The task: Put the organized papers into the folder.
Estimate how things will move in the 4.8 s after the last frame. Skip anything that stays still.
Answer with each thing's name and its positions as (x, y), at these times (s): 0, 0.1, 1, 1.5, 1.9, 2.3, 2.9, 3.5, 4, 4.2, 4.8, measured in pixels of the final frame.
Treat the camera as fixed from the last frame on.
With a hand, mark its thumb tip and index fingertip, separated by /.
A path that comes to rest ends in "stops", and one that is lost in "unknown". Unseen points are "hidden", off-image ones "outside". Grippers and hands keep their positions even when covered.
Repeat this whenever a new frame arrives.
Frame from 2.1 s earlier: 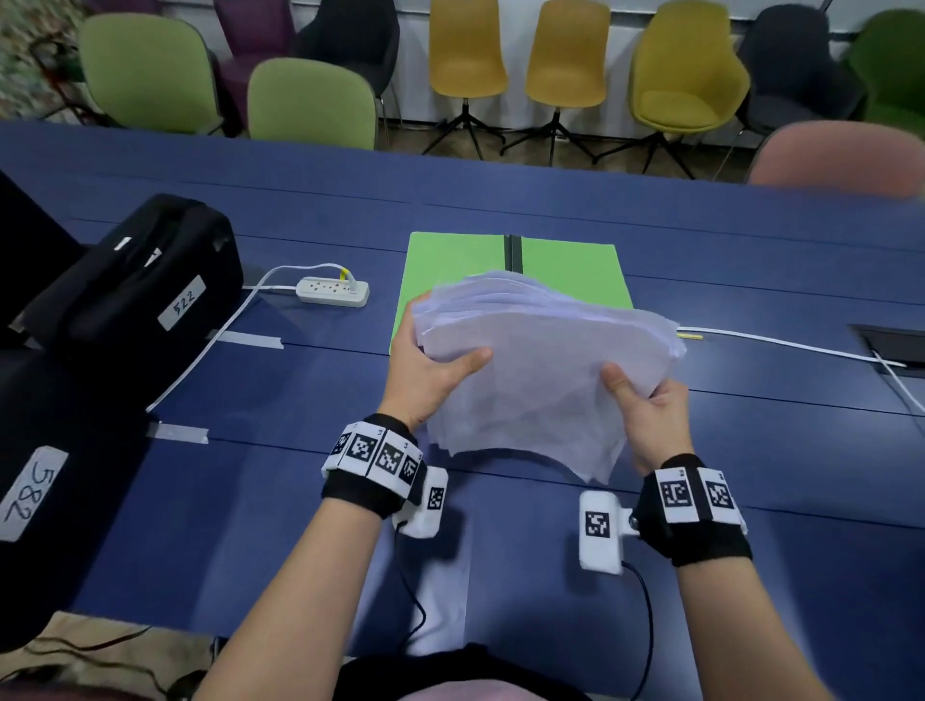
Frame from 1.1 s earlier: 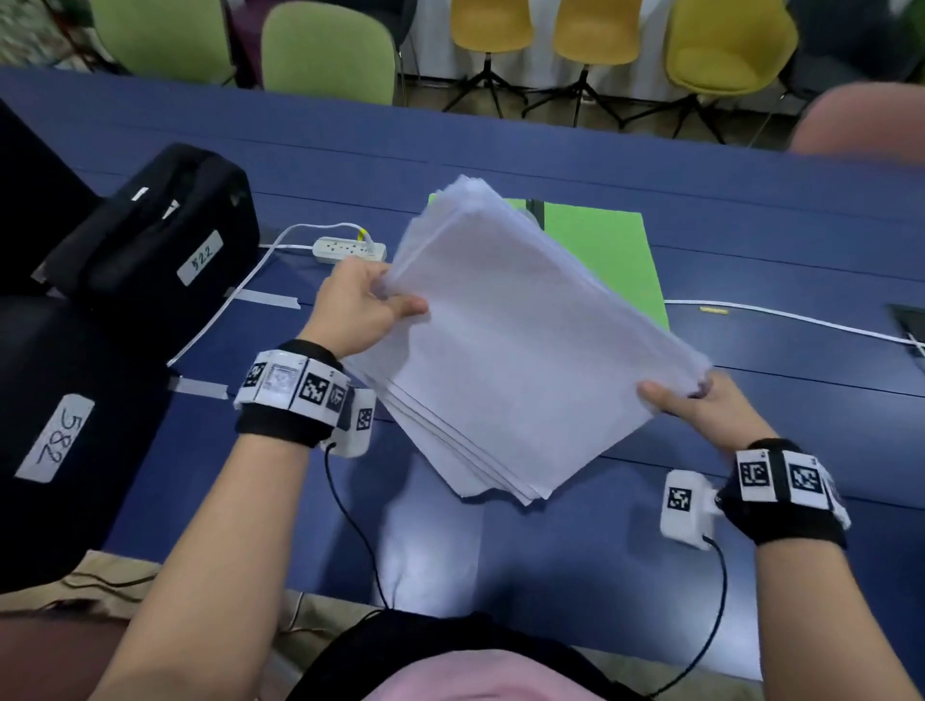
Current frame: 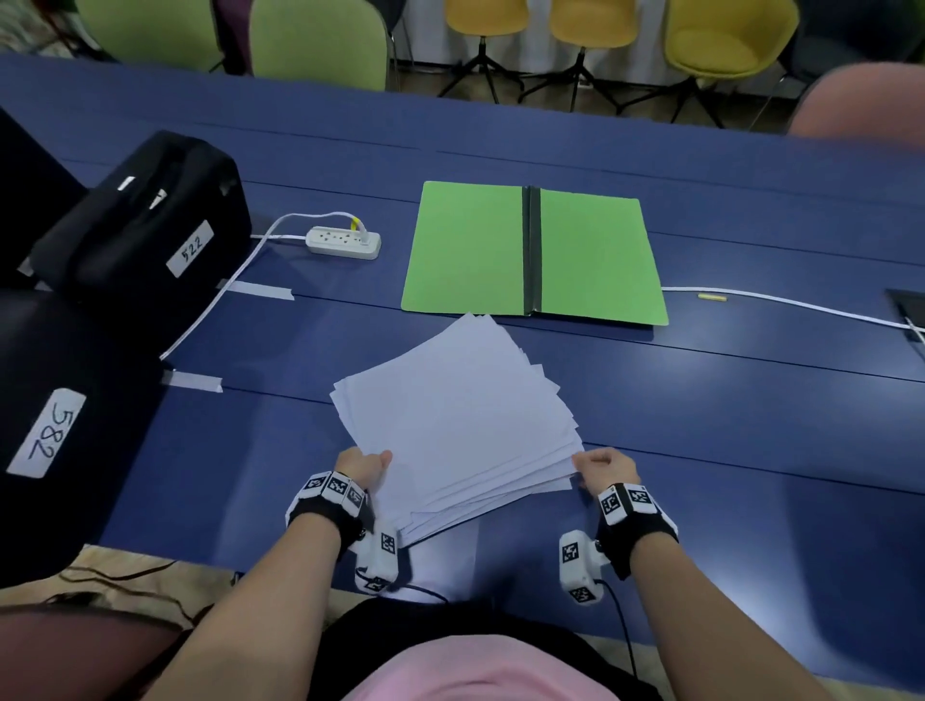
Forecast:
stack of white papers: (458, 425) (458, 424) (525, 356) (522, 360) (519, 359) (518, 360) (523, 358) (518, 336) (517, 352) stops
left hand: (376, 445)/(368, 457) (379, 448)/(364, 460) (444, 355)/(437, 344) (460, 338)/(434, 321) (439, 322)/(418, 316) (442, 305)/(416, 302) (452, 305)/(432, 312) (454, 286)/(436, 298) (437, 307)/(421, 323) (440, 312)/(430, 318) (434, 305)/(422, 323)
right hand: (576, 453)/(578, 461) (583, 432)/(588, 440) (587, 392)/(593, 382) (593, 383)/(601, 369) (592, 373)/(601, 351) (612, 331)/(616, 327) (620, 334)/(631, 319) (589, 350)/(604, 334) (621, 333)/(615, 338) (598, 337)/(611, 322) (589, 362)/(603, 345)

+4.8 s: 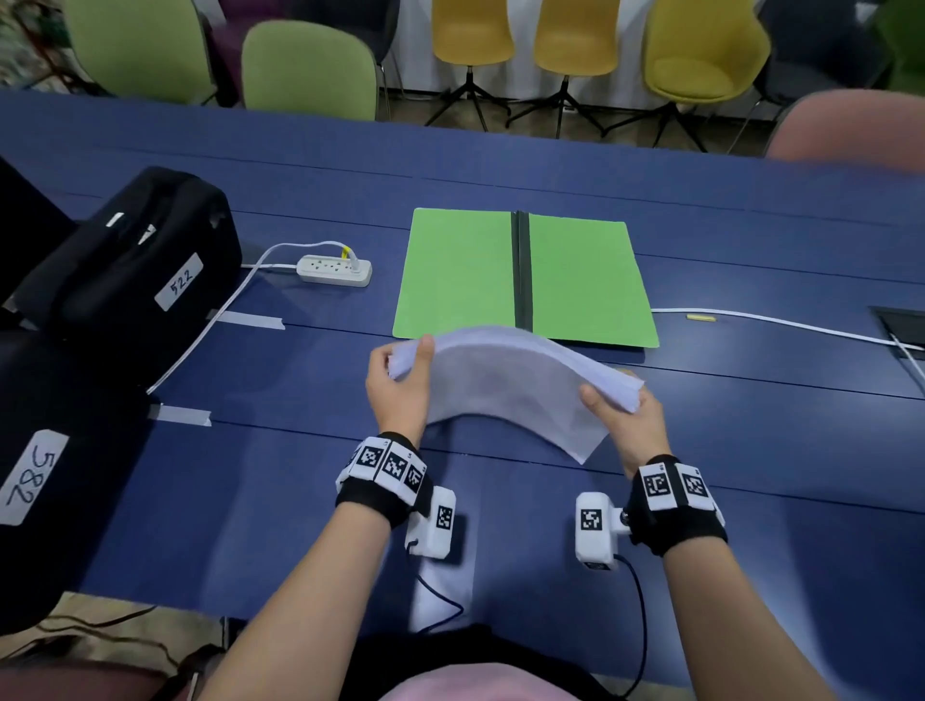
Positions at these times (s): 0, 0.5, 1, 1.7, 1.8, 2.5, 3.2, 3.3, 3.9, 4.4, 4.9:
stack of white papers: (509, 379) (508, 399) (503, 426) (526, 386) (526, 385) (525, 392) (528, 390) (528, 400) (500, 404) (517, 353) (514, 411)
left hand: (425, 337)/(412, 355) (510, 375)/(495, 328) (472, 368)/(447, 387) (485, 318)/(491, 333) (474, 309)/(476, 342) (493, 383)/(495, 352) (477, 301)/(471, 302) (536, 340)/(515, 298) (419, 341)/(429, 338) (418, 339)/(421, 336) (432, 351)/(424, 365)
right hand: (581, 391)/(594, 374) (553, 350)/(551, 361) (607, 385)/(614, 403) (594, 341)/(586, 351) (594, 329)/(594, 365) (568, 397)/(571, 362) (583, 342)/(598, 376) (561, 336)/(574, 369) (610, 400)/(611, 418) (590, 380)/(598, 374) (608, 392)/(605, 418)

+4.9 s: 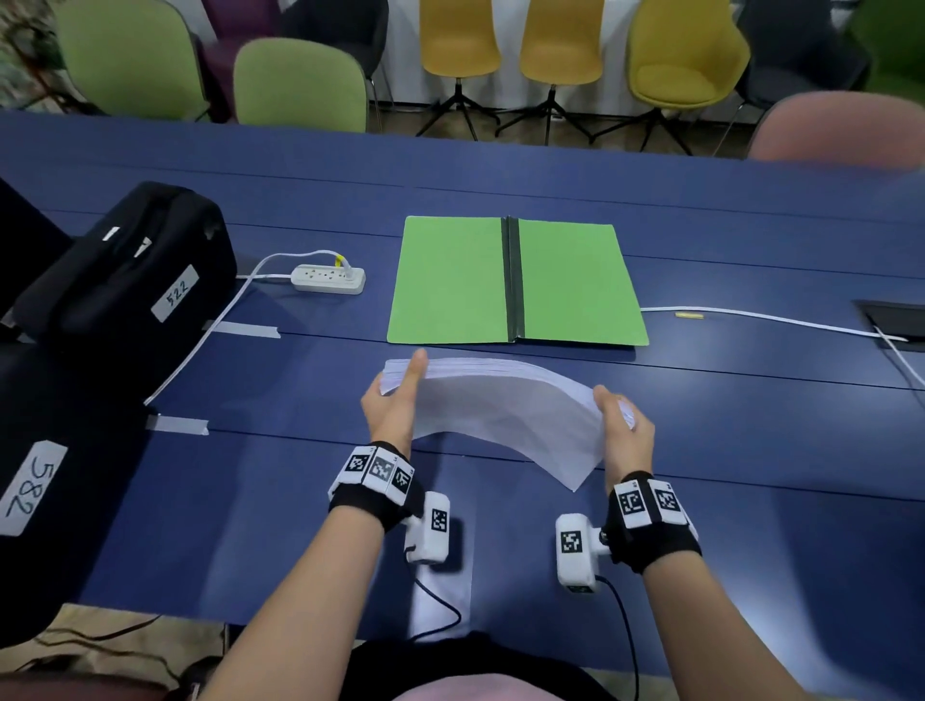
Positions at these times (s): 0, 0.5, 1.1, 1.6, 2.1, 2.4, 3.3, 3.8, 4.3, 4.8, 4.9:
stack of white papers: (506, 409) (501, 398) (487, 404) (484, 412) (517, 339) (500, 393) (491, 426) (508, 368) (515, 405) (509, 410) (507, 418)
left hand: (425, 353)/(417, 367) (422, 330)/(414, 354) (388, 343)/(383, 366) (430, 299)/(397, 363) (423, 308)/(425, 296) (463, 341)/(465, 354) (512, 355)/(504, 367) (393, 344)/(392, 341) (443, 369)/(441, 379) (451, 397)/(442, 387) (457, 394)/(449, 384)
right hand: (596, 387)/(595, 413) (571, 400)/(574, 399) (557, 404)/(559, 392) (515, 408)/(509, 408) (586, 355)/(582, 357) (545, 370)/(551, 367) (538, 374)/(541, 379) (623, 356)/(612, 359) (599, 383)/(595, 391) (579, 406)/(585, 414) (588, 399)/(604, 419)

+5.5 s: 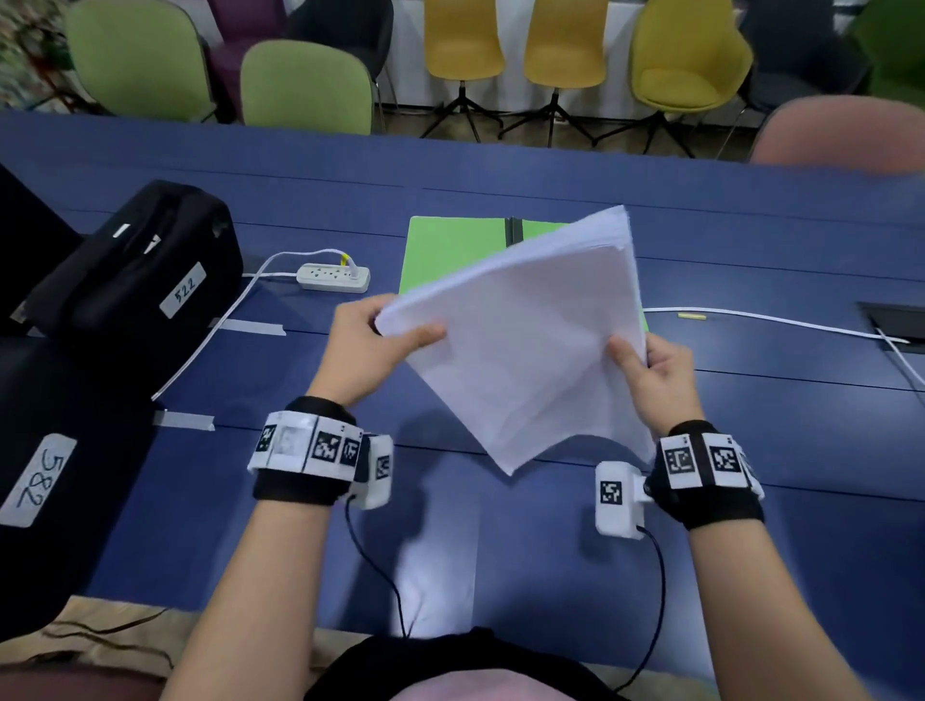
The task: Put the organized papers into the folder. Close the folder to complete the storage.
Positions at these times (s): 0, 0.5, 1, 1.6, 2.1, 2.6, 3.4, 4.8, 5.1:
stack of white papers: (528, 340) (510, 388) (512, 393) (510, 391) (523, 387) (527, 391) (527, 411) (658, 384) (646, 373)
green folder with black spine: (470, 247) (470, 247) (470, 247) (470, 247) (470, 247) (470, 247) (470, 247) (470, 247) (581, 229)
left hand: (448, 326)/(435, 318) (467, 318)/(458, 356) (454, 320)/(442, 345) (465, 303)/(460, 348) (496, 325)/(490, 338) (492, 361)/(489, 353) (481, 376)/(478, 367) (532, 368)/(529, 344) (530, 366)/(533, 335)
right hand: (608, 338)/(608, 356) (591, 358)/(567, 359) (593, 341)/(568, 338) (566, 350)/(561, 356) (572, 346)/(568, 349) (573, 365)/(581, 367) (578, 368)/(579, 377) (680, 421)/(674, 421) (676, 406)/(675, 401)

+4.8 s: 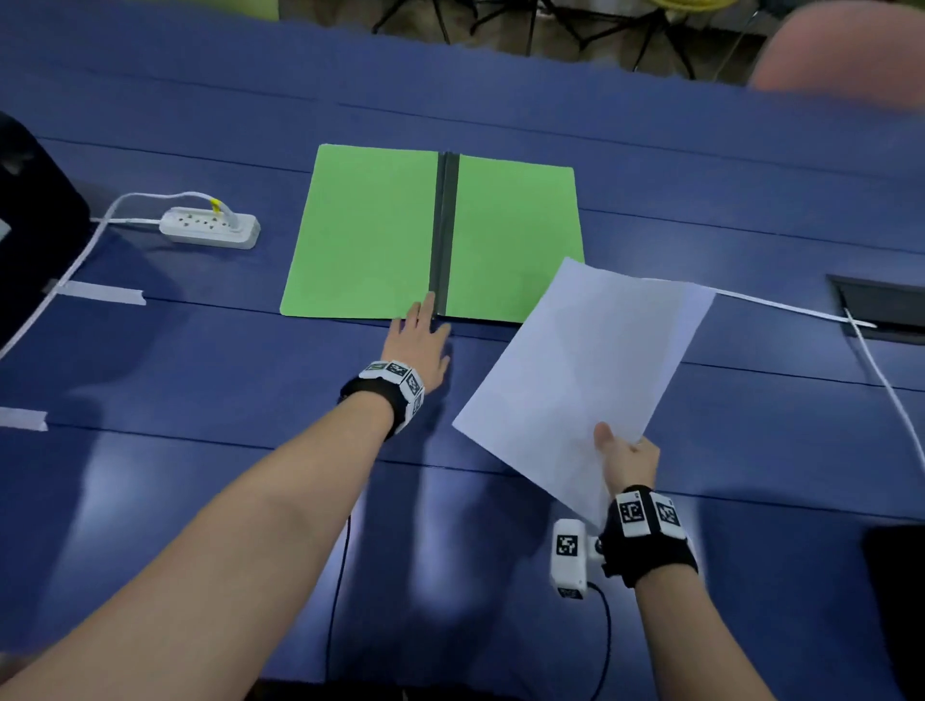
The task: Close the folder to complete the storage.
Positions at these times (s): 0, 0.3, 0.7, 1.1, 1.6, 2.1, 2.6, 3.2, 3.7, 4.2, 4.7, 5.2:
stack of white papers: (585, 383) (571, 373) (558, 400) (545, 463) (503, 473) (462, 484) (461, 483) (465, 485) (460, 563) hidden hidden hidden
green folder with black spine: (442, 234) (442, 229) (432, 321) (417, 428) (395, 456) (377, 479) (377, 482) (367, 497) (410, 522) (473, 506) (434, 486) (405, 471)
left hand: (443, 357)/(443, 326) (444, 352)/(452, 312) (427, 490)/(428, 443) (328, 462)/(291, 443) (260, 523)/(189, 476) (232, 543)/(170, 492) (234, 546)/(169, 495) (180, 512)/(154, 485) (342, 563)/(372, 538) (402, 510)/(378, 466) (365, 488)/(341, 462) (339, 475)/(314, 454)
right hand: (601, 432)/(597, 429) (598, 416)/(596, 414) (585, 442)/(585, 444) (577, 516)/(583, 514) (542, 528)/(551, 527) (503, 531)/(519, 527) (502, 522)/(509, 513) (495, 525)/(536, 511) (404, 464)/(416, 446) (554, 539)/(569, 510) (505, 522)/(512, 502) (471, 503)/(470, 499)

